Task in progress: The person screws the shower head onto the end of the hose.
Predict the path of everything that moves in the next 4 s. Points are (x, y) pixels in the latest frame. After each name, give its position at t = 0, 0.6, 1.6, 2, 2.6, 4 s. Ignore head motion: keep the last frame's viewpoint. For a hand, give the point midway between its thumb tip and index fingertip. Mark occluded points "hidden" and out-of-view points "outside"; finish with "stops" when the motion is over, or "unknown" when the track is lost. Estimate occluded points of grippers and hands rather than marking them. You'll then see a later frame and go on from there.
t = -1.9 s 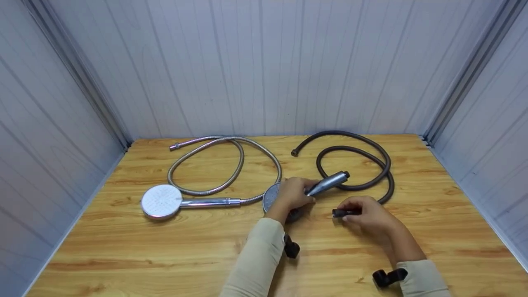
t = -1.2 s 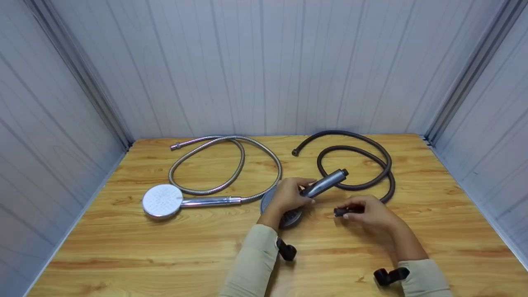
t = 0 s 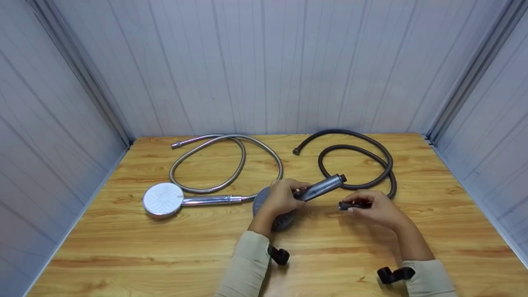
dark gray shower head: (304, 195) (299, 194) (294, 199) (293, 200) (295, 203) (294, 204)
left hand: (307, 193) (302, 193) (297, 198) (297, 199) (298, 202) (298, 203)

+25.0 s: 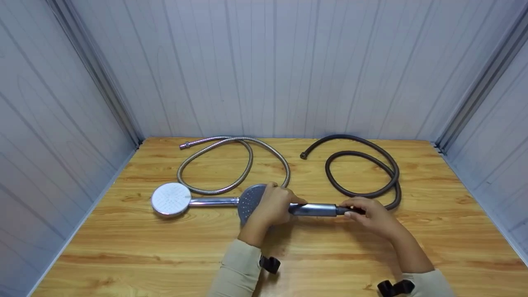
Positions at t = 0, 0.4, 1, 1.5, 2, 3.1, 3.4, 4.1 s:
dark gray shower head: (295, 210) (297, 210) (297, 213) (301, 215) (307, 215) (315, 213) (320, 211) (328, 208)
left hand: (298, 207) (300, 208) (298, 211) (303, 214) (308, 213) (317, 211) (321, 211) (330, 209)
right hand: (339, 209) (341, 211) (341, 215) (346, 216) (352, 216) (361, 213) (365, 212) (373, 211)

